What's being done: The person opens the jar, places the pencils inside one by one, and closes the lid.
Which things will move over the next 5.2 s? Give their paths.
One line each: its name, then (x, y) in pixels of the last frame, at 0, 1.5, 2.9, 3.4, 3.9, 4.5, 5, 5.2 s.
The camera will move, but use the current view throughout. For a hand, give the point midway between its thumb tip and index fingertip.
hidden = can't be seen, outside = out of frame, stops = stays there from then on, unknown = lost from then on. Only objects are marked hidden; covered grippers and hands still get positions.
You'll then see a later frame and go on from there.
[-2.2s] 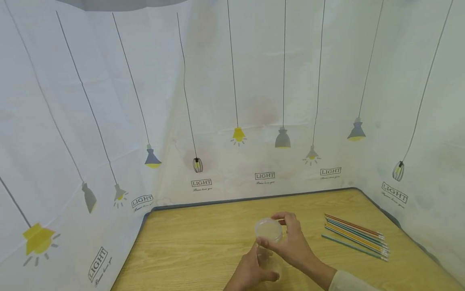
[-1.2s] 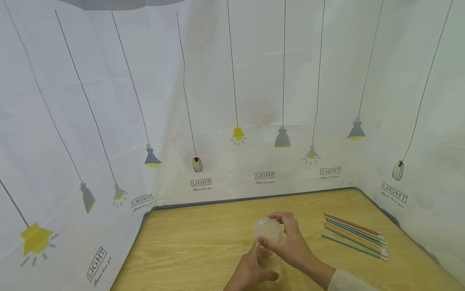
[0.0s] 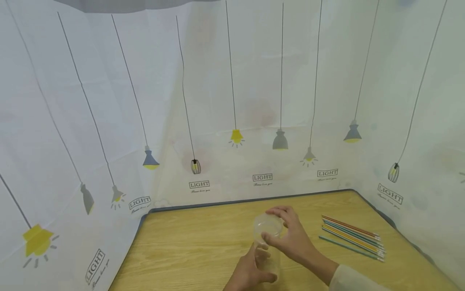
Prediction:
clear plastic jar lid: (268, 226) (325, 241) (390, 282) (389, 284) hidden hidden hidden hidden
right hand: (262, 218) (314, 230) (379, 275) unknown

